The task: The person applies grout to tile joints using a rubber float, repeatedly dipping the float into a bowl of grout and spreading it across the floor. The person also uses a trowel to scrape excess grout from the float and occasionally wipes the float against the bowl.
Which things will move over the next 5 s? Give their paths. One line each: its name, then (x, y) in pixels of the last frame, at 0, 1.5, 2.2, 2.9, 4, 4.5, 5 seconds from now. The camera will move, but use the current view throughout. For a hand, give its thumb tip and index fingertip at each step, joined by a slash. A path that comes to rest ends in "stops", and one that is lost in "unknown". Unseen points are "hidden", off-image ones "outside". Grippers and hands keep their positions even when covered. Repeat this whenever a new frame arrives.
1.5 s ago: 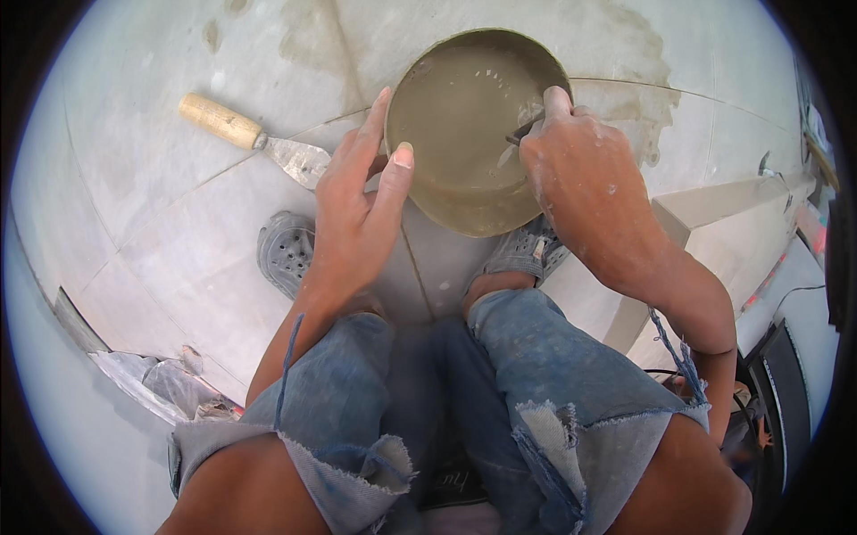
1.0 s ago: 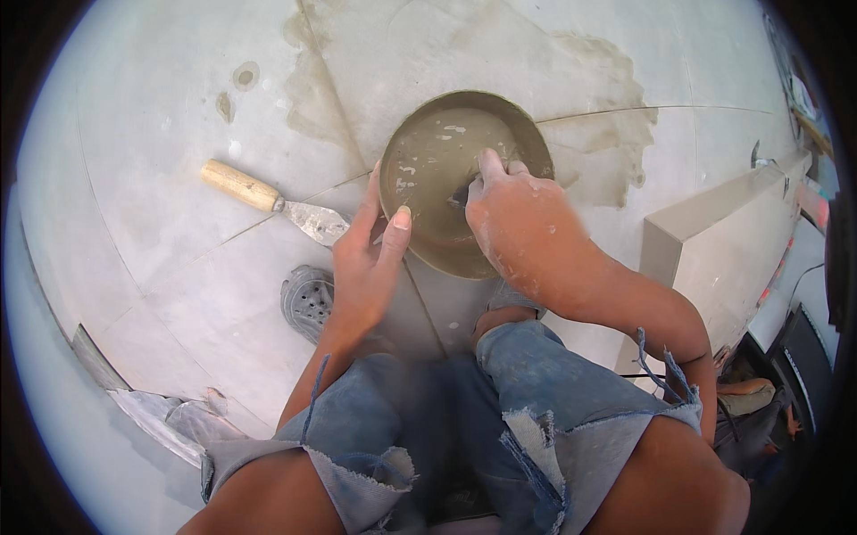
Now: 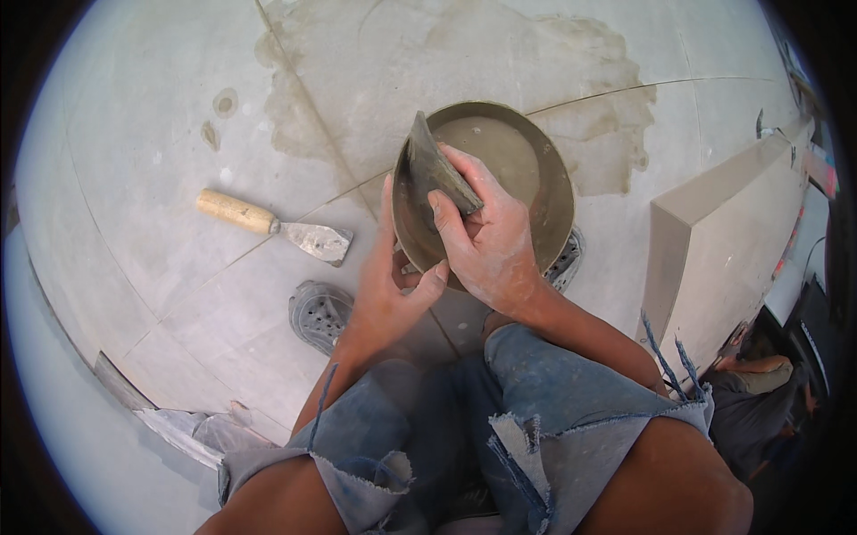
round bowl of grout: (485, 195) (462, 195) (457, 189) (451, 174) (450, 180) (449, 181) (460, 135)
dark square rubber float: (437, 166) (519, 150) (487, 126) (410, 159) (473, 136) (462, 163) (504, 103)
left hand: (441, 267)/(385, 180) (441, 267)/(376, 180) (430, 253)/(377, 178) (400, 227)/(362, 164) (422, 242)/(377, 176) (417, 241)/(388, 193) (405, 171)/(392, 126)
right hand: (440, 191)/(442, 146) (514, 171)/(519, 138) (487, 163)/(477, 119) (433, 186)/(415, 148) (485, 174)/(483, 139) (474, 191)/(472, 155) (518, 120)/(526, 119)

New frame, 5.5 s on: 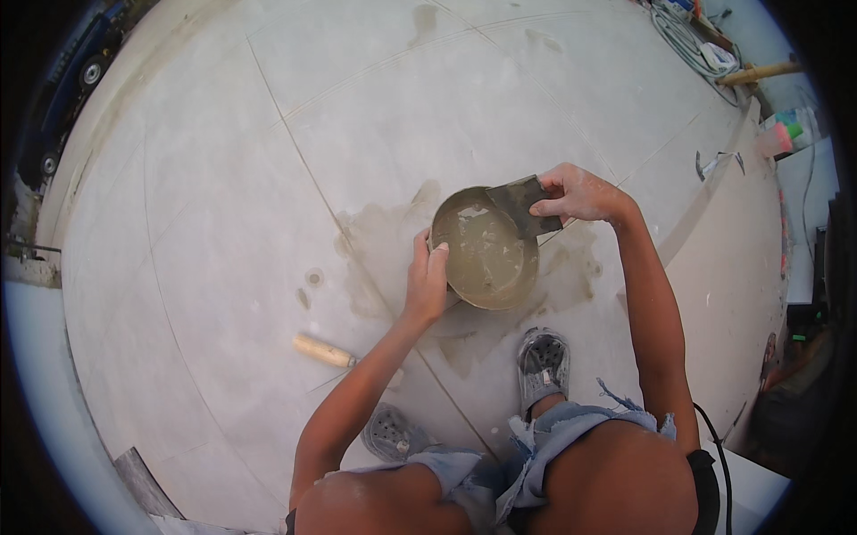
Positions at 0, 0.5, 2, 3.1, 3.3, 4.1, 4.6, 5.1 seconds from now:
round bowl of grout: (485, 247) (494, 245) (502, 271) (504, 284) (504, 285) (503, 278) (502, 274) (498, 225)
dark square rubber float: (525, 207) (518, 207) (521, 269) (519, 287) (519, 289) (519, 285) (529, 258) (536, 201)
left hand: (439, 247)/(436, 229) (447, 243)/(448, 229) (465, 274)/(460, 254) (463, 285)/(462, 264) (463, 286)/(462, 264) unknown
right hand: (537, 215)/(541, 215) (530, 213)/(523, 207) (527, 274)/(536, 271) (526, 286)/(537, 284) (525, 288)/(535, 285) (528, 287)/(536, 277) (534, 268)/(541, 263) (539, 202)/(541, 190)

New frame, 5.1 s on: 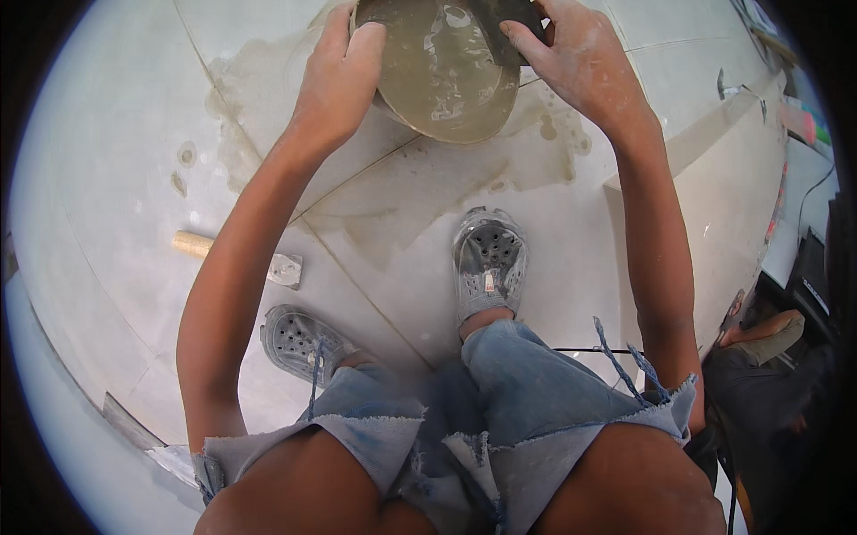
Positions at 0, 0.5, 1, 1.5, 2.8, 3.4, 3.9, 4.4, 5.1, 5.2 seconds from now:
round bowl of grout: (439, 56) (461, 55) (470, 60) (477, 64) (483, 65) (484, 69) (478, 72) (435, 60) (299, 132) (299, 134)
dark square rubber float: (506, 27) (539, 43) (534, 48) (526, 62) (511, 82) (512, 81) (498, 84) (567, 82) (528, 131) (531, 125)
left hand: (365, 31)/(369, 9) (406, 14)/outside (428, 10)/outside (460, 6)/outside (472, 3)/outside (463, 7)/outside (479, 13)/outside (368, 46)/(366, 11) (232, 175)/(249, 162) (230, 175)/(248, 162)
right hand: (512, 28)/(517, 15) (549, 50)/(548, 35) (547, 54)/(540, 37) (543, 65)/(534, 52) (543, 78)/(525, 79) (543, 70)/(525, 72) (531, 79)/(518, 77) (603, 103)/(589, 82) (545, 162)/(526, 138) (550, 151)/(530, 126)

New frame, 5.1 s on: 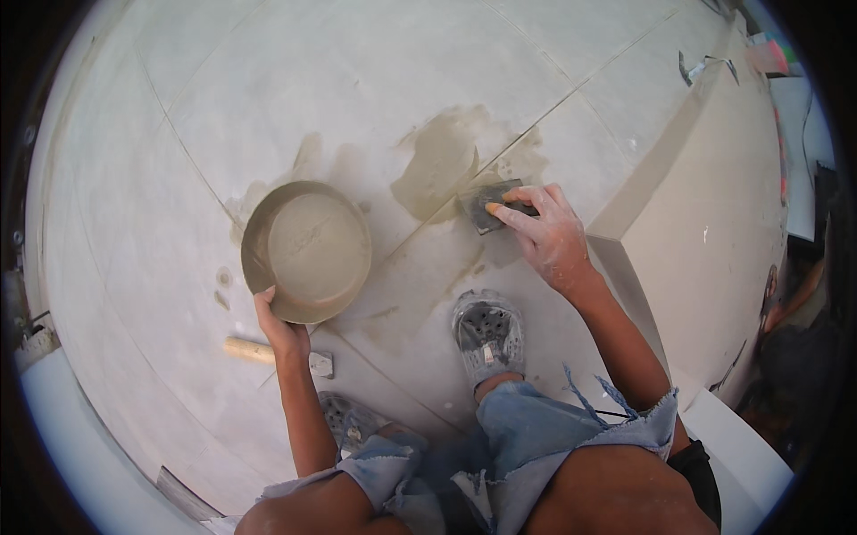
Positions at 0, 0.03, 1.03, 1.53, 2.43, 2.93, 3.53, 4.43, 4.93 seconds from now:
dark square rubber float: (495, 206) (496, 200) (450, 167) (446, 166) (453, 167) (509, 188) (532, 247) (502, 217) (506, 220)
left hand: (262, 288)/(275, 275) (261, 288)/(274, 275) (249, 309)/(264, 290) (358, 400)/(354, 383) (373, 403)/(375, 391) (367, 402)/(369, 390) (372, 400)/(373, 388) (371, 397)/(367, 384) (369, 393)/(363, 377)
right hand: (519, 229)/(494, 213) (520, 218)/(494, 202) (481, 151)/(458, 153) (476, 148)/(455, 147) (484, 160)/(462, 161) (542, 202)/(512, 187) (550, 270)/(534, 256) (527, 242)/(504, 224) (530, 240)/(505, 223)

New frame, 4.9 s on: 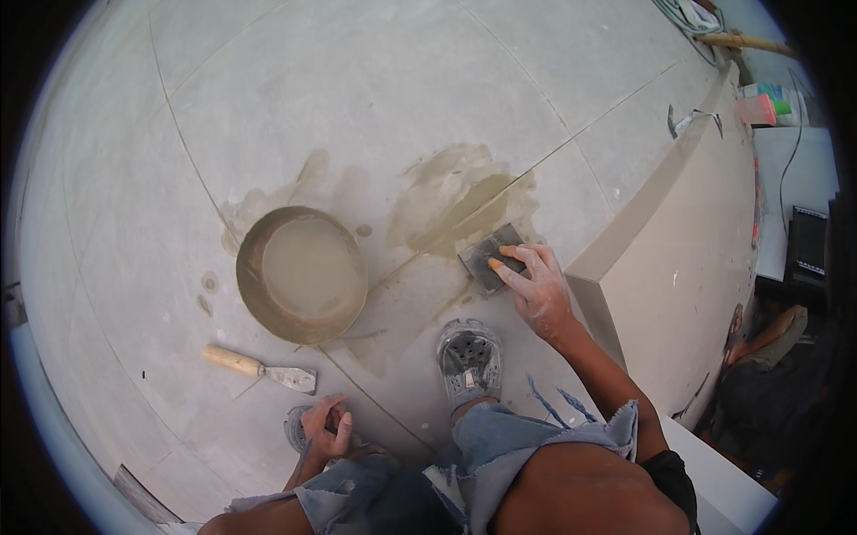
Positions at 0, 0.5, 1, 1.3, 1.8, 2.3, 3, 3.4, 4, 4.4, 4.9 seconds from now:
dark square rubber float: (494, 258) (495, 246) (442, 174) (479, 202) (470, 202) (461, 217) (509, 234) (494, 248) (495, 226) (496, 224) (489, 189)
right hand: (514, 278)/(494, 261) (517, 265)/(497, 249) (482, 175)/(455, 166) (507, 194)/(485, 187) (500, 195)/(474, 188) (490, 213)/(460, 219) (539, 248)/(510, 237) (517, 271)/(495, 253) (525, 253)/(500, 233) (527, 247)/(500, 228) (525, 194)/(503, 182)

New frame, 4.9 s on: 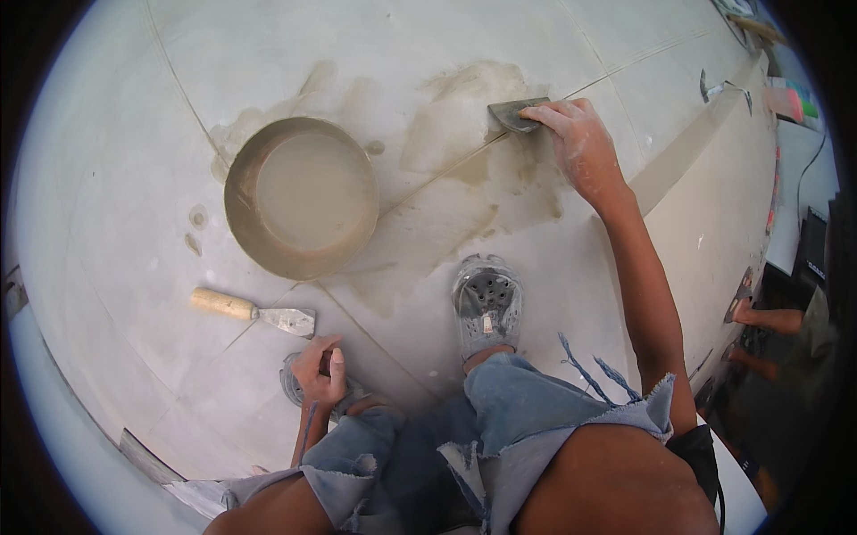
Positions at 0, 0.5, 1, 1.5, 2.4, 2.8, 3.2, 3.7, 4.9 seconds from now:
round bowl of grout: (301, 198) (301, 198) (301, 198) (301, 198) (297, 200) (301, 190) (318, 192) (356, 213) (398, 249)
dark square rubber float: (517, 115) (477, 217) (485, 197) (522, 159) (561, 135) (559, 142) (511, 153) (339, 196) (400, 193)
left hand: (339, 348)/(336, 338) (336, 350)/(334, 339) (335, 348)/(333, 337) (325, 346)/(324, 329) (263, 251)/(268, 243) (269, 248)/(258, 224) (277, 260)/(264, 218) (317, 265)/(313, 232) (375, 310)/(339, 243)
right hand: (556, 125)/(532, 110) (515, 237)/(482, 217) (522, 221)/(491, 197) (547, 191)/(521, 167) (597, 160)/(578, 133) (591, 168)/(574, 141) (532, 181)/(519, 151) (362, 234)/(340, 189) (426, 234)/(411, 193)

